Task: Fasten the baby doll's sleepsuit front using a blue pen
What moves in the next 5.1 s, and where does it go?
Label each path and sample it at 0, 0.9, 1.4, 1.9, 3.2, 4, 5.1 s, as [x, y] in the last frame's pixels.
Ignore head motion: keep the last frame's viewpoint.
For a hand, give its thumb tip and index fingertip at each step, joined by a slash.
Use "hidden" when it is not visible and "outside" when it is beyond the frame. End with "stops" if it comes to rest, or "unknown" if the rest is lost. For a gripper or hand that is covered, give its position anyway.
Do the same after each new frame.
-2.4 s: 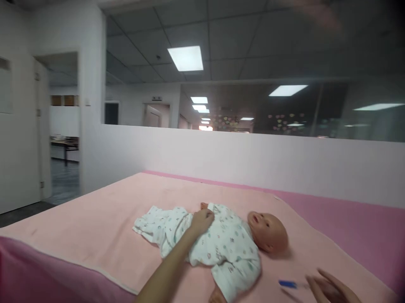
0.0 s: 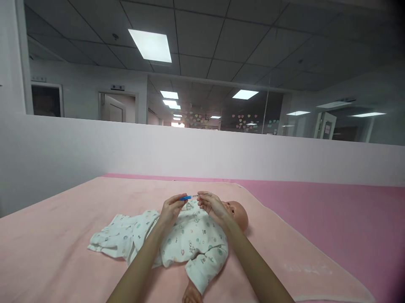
blue-capped clear pen: [190, 197] [212, 164] [209, 183] [206, 206] [241, 253] [244, 257] [241, 251]
left hand: [184, 201]/[185, 195] [183, 201]/[185, 197] [182, 202]/[183, 202] [182, 202]/[184, 203] [189, 209]/[191, 209] [212, 217]/[212, 219] [208, 217]/[212, 218]
right hand: [201, 196]/[199, 193] [211, 159]/[206, 168] [199, 188]/[200, 204] [196, 194]/[192, 209] [243, 259]/[239, 253] [244, 269]/[243, 250] [212, 219]/[205, 210]

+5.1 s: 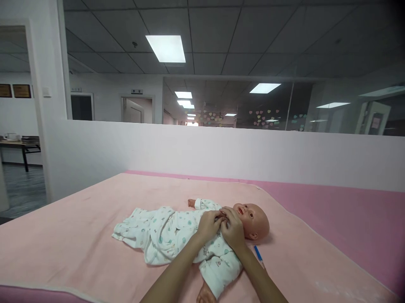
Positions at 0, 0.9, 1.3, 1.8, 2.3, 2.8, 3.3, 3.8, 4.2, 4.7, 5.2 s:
left hand: [223, 218]/[227, 220] [222, 222]/[227, 218] [221, 223]/[227, 220] [219, 222]/[228, 221] [208, 218]/[211, 217] [210, 225]/[213, 223] [209, 223]/[211, 221] [209, 222]/[211, 222] [211, 225]/[212, 224] [211, 224]/[211, 226] [211, 222]/[211, 221]
right hand: [227, 220]/[220, 211] [231, 226]/[222, 213] [232, 226]/[222, 215] [232, 225]/[221, 216] [220, 219]/[216, 218] [220, 222]/[218, 222] stops

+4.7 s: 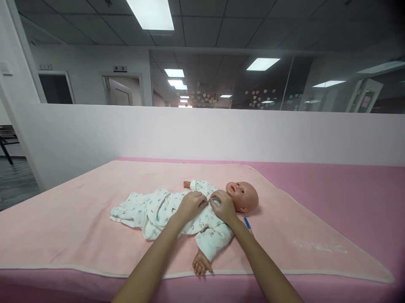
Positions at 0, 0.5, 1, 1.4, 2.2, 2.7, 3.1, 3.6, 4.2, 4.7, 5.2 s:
left hand: [206, 202]/[206, 204] [206, 201]/[206, 199] [205, 197]/[204, 199] [195, 196]/[193, 206] [192, 211]/[192, 207] [193, 209]/[192, 208] [194, 211]/[191, 208] [191, 206]/[192, 206] stops

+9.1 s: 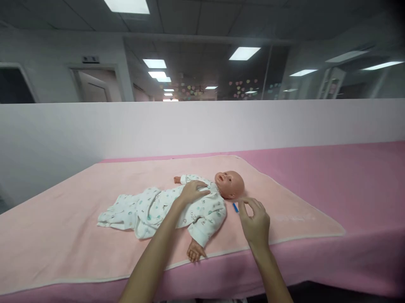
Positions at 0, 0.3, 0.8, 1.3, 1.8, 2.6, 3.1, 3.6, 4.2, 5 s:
blue-capped clear pen: [237, 211] [240, 220] [242, 200] hidden hidden hidden hidden hidden hidden hidden
left hand: [209, 192]/[208, 188] [203, 183]/[202, 188] [195, 177]/[197, 181] [192, 177]/[193, 182] [188, 180]/[190, 178] [183, 184]/[184, 181] stops
right hand: [240, 203]/[237, 202] [247, 233]/[244, 232] [257, 212]/[253, 211] [200, 181]/[198, 182] [198, 181]/[197, 183] [225, 171]/[226, 177] [238, 174]/[226, 178] [238, 175]/[226, 179] [238, 176]/[227, 179] [237, 178]/[227, 180]

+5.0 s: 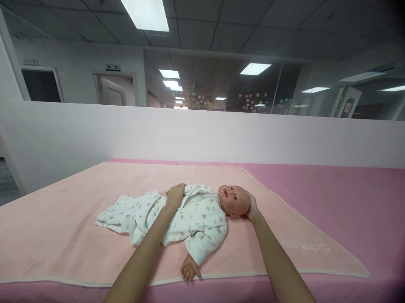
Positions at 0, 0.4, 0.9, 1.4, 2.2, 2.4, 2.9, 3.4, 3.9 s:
left hand: [183, 194]/[186, 188] [183, 194]/[186, 188] [182, 194]/[186, 188] [183, 194]/[186, 188] [194, 196]/[190, 186] [196, 199]/[190, 186] [191, 190]/[188, 188] [200, 195]/[203, 193] [197, 188]/[199, 186]
right hand: [241, 191]/[231, 191] [241, 191]/[231, 191] [241, 191]/[232, 191] [241, 191]/[231, 191] [241, 192]/[232, 191] [241, 191]/[232, 191] [245, 190]/[241, 189] [204, 199]/[200, 198] [199, 192]/[203, 193]

